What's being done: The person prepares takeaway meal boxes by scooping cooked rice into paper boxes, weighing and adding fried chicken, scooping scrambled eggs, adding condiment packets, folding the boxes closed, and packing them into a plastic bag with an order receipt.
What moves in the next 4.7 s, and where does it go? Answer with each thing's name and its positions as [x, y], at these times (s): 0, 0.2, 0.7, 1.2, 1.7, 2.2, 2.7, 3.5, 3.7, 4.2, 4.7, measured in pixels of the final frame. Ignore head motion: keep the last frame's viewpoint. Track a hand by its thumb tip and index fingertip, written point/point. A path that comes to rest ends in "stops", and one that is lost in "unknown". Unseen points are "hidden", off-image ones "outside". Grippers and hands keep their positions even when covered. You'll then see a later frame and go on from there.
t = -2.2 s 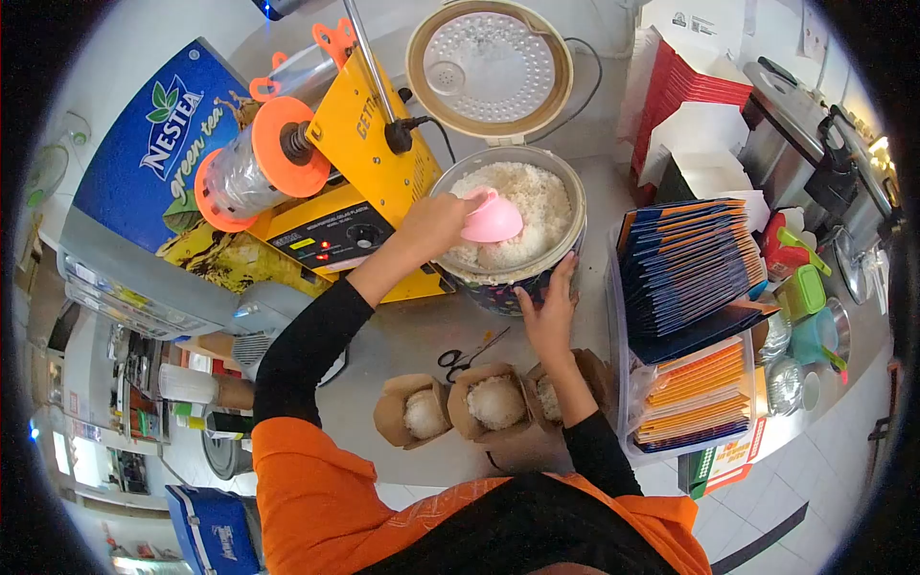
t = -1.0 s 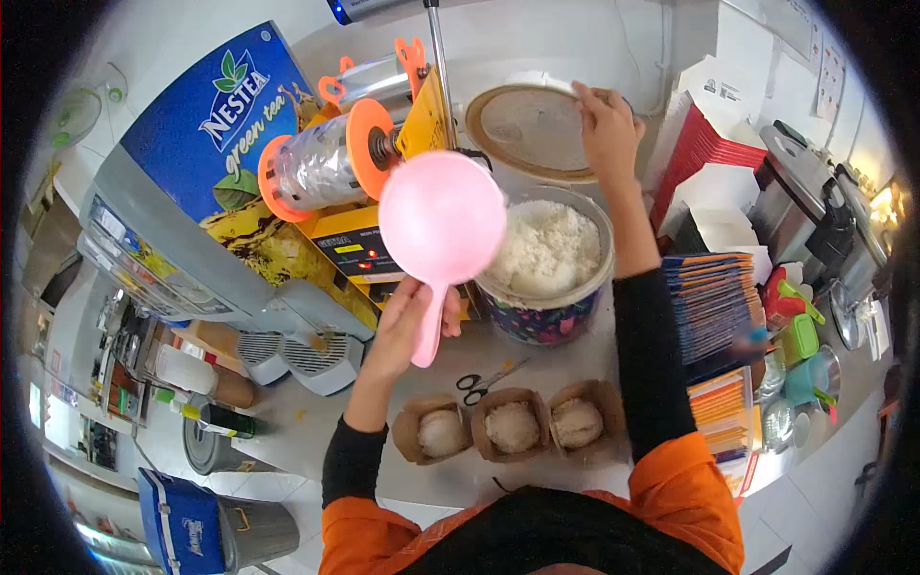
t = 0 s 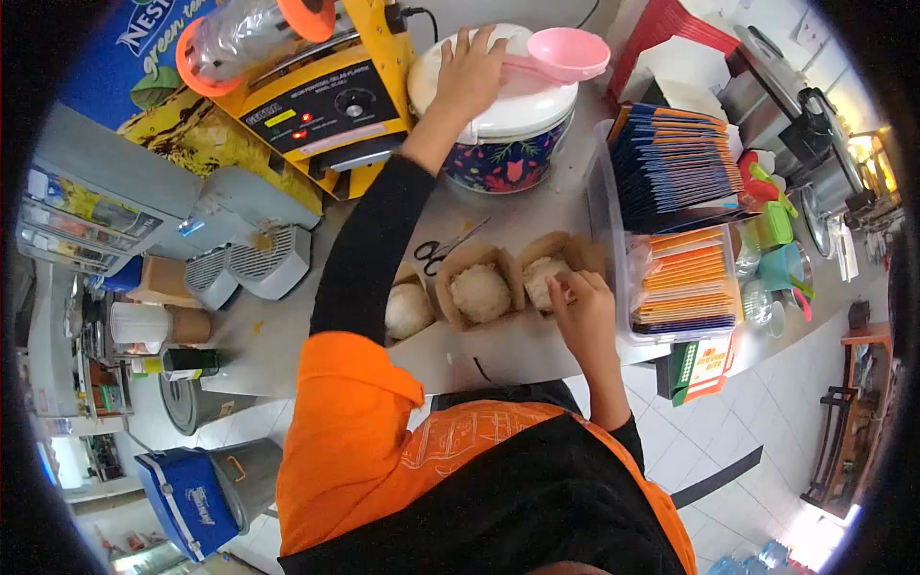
brown paper box with rice: [407, 306] [407, 306] [371, 295] [611, 282] [821, 386] [838, 341] [858, 311] [864, 267] [863, 254] [861, 241] [861, 241]
brown paper box with rice: [479, 289] [479, 289] [456, 292] [691, 344] [816, 418] [840, 369] [859, 330] [869, 275] [867, 261] [863, 245] [863, 245]
brown paper box with rice: [553, 275] [557, 273] [541, 281] [752, 383] [820, 450] [845, 392] [861, 350] [872, 281] [870, 266] [868, 244] [867, 245]
left hand: [503, 67]/[501, 46] [452, 238]/[413, 189] [421, 282]/[410, 251] [660, 325]/[656, 294] [832, 406]/[837, 396] [850, 358]/[852, 354] [867, 320]/[868, 317] [874, 268]/[874, 265] [874, 253]/[872, 251] [870, 220]/[866, 220] [862, 196]/[860, 197]
right hand: [551, 283]/[560, 281] [509, 277]/[526, 280] [494, 281]/[497, 282] [740, 393]/[762, 377] [831, 430]/[838, 426] [852, 376]/[856, 372] [868, 335]/[871, 332] [877, 275]/[879, 270] [876, 262]/[877, 256] [876, 247]/[877, 243] [879, 261]/[880, 257]

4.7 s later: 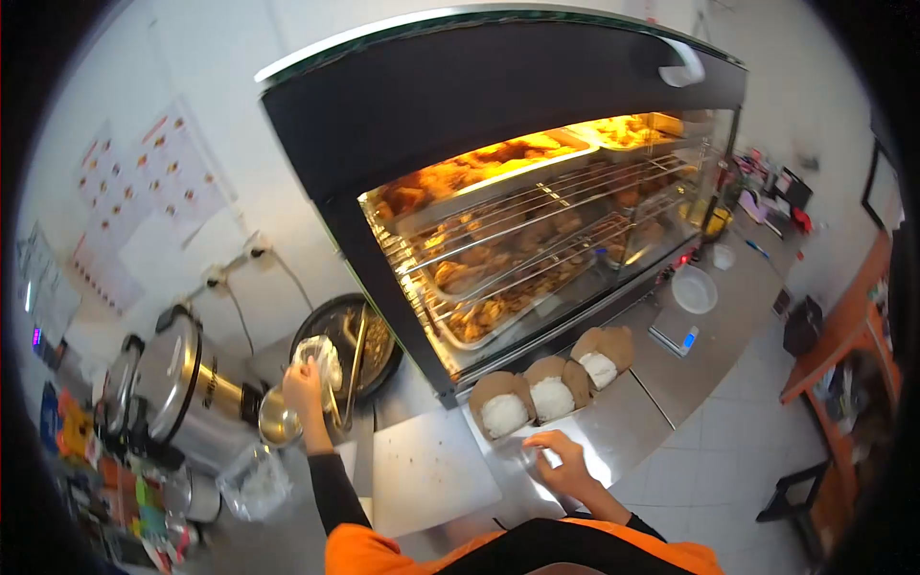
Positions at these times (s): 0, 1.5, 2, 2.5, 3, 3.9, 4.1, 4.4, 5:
translucent plastic bowl: [694, 290] [694, 290] [694, 290] [698, 298] [671, 317] stops
sliding glass door of food warmer: [650, 208] [650, 208] [650, 210] [644, 217] [575, 254] [479, 286] [469, 287] [455, 279] [459, 271]
left hand: [312, 363]/[308, 372] [759, 339]/[761, 335] [722, 345]/[718, 338] [708, 311]/[705, 318] [707, 335]/[703, 335] [712, 341]/[705, 330] [712, 340]/[702, 332] [713, 345]/[700, 334] [676, 415]/[671, 409]
right hand: [540, 453]/[530, 443] [715, 283]/[680, 284] [721, 179]/[723, 172] [716, 192]/[712, 187] [699, 223]/[687, 198] [671, 243]/[647, 230] [669, 246]/[641, 225] [670, 244]/[647, 230] [614, 127]/[601, 118]

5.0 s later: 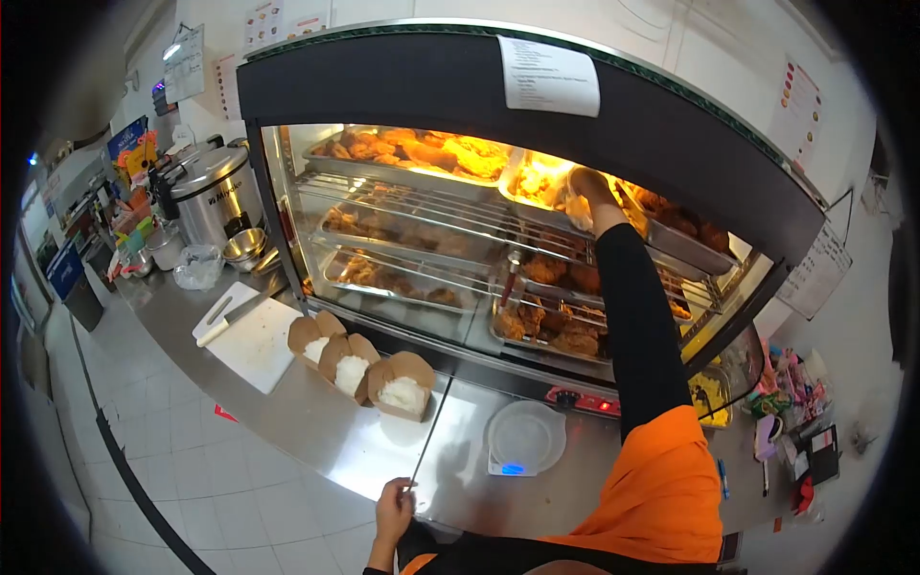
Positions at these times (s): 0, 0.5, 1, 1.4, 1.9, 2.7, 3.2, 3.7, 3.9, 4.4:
left hand: [407, 496]/[408, 486] [392, 502]/[395, 495] [404, 524]/[406, 516] [423, 545]/[425, 537] [414, 547]/[414, 541] [408, 547]/[408, 541] [403, 541]/[403, 535] [406, 532]/[407, 524] [414, 527]/[415, 519] [423, 526]/[426, 519]
right hand: [565, 186]/[571, 176] [575, 194]/[577, 182] [579, 202]/[578, 178] [524, 426]/[517, 412] [538, 392]/[541, 386] [538, 430]/[526, 414] [535, 419]/[536, 403] [537, 442]/[540, 435] [539, 441]/[541, 433] [532, 440]/[536, 431]

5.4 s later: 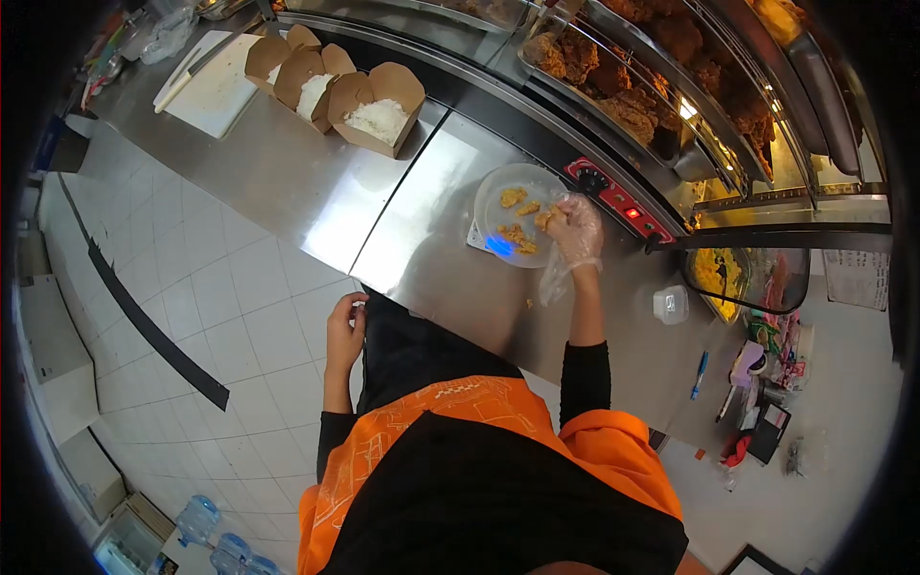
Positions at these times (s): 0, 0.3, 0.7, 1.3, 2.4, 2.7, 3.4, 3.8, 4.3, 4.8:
translucent plastic bowl: [520, 214] [520, 214] [520, 214] [520, 214] [497, 219] [365, 77] [451, 139] [520, 214] stops
left hand: [361, 308]/[364, 298] [356, 312]/[359, 302] [405, 227]/[404, 218] [443, 190]/[442, 184] [464, 213]/[453, 195] [332, 78]/[319, 65] [387, 101]/[391, 89] [477, 205]/[467, 186] [382, 200]/[386, 194] [364, 203]/[368, 197]
right hand: [546, 217]/[551, 204] [552, 208]/[550, 202] [772, 62]/[771, 38] [757, 29]/[769, 21] [705, 13]/outside [722, 166]/[730, 154] [741, 191]/[749, 168] unknown

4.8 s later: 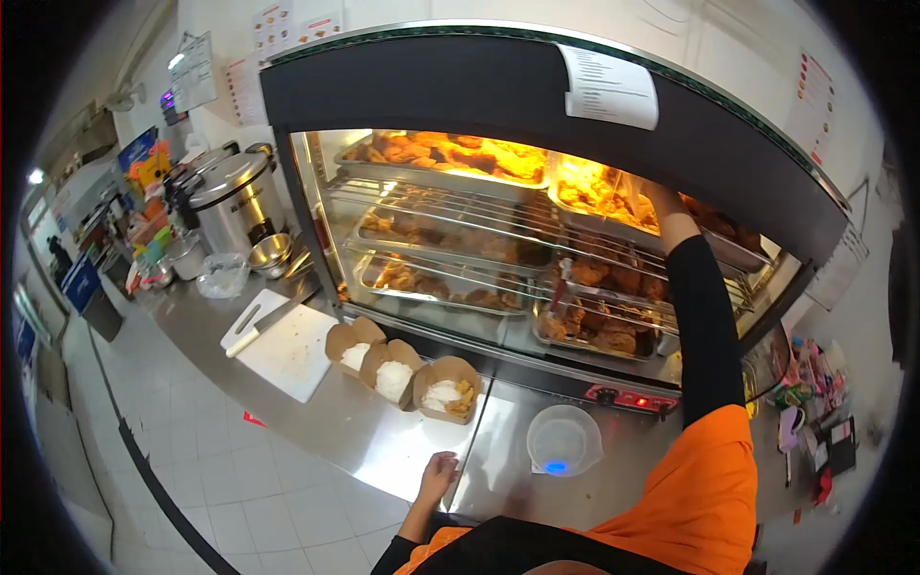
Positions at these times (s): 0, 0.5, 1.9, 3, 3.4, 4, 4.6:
translucent plastic bowl: [563, 440] [563, 440] [563, 440] [562, 441] [564, 437] [474, 408] [373, 347]
left hand: [454, 461]/[453, 456] [457, 460]/[460, 457] [455, 465]/[458, 461] [534, 448]/[522, 433] [532, 442]/[512, 436] [432, 417]/[437, 402] [369, 327]/[349, 322]
right hand: [629, 167]/[630, 163] [622, 174]/[625, 167] [563, 437]/[560, 423] [563, 436]/[559, 415] [584, 418]/[586, 402] [626, 418]/[631, 407] [613, 432]/[616, 421]

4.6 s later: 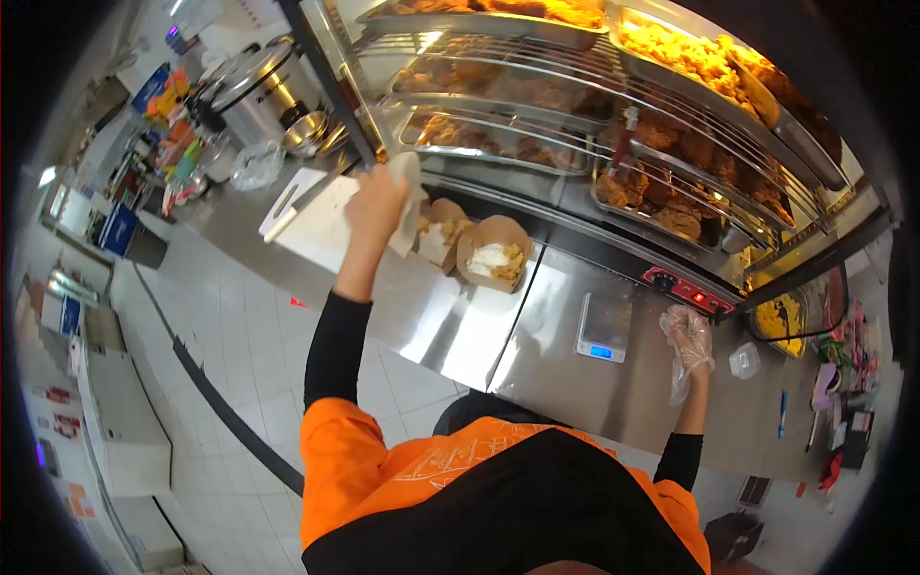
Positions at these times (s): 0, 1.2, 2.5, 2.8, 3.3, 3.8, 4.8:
translucent plastic bowl: [407, 203] [612, 317] [612, 317] [612, 317] [612, 317] [613, 318] [380, 169]
left hand: [403, 182]/[381, 179] [558, 322]/[541, 293] [563, 324]/[559, 307] [576, 332]/[571, 312] [565, 309]/[556, 292] [579, 319]/[560, 302] [388, 175]/[367, 167]
right hand: [669, 325]/[673, 313] [694, 39]/[696, 41] [632, 296]/[636, 291] [624, 313]/[622, 295] [653, 284]/[652, 264] [659, 287]/[652, 263] [649, 331]/[650, 307]

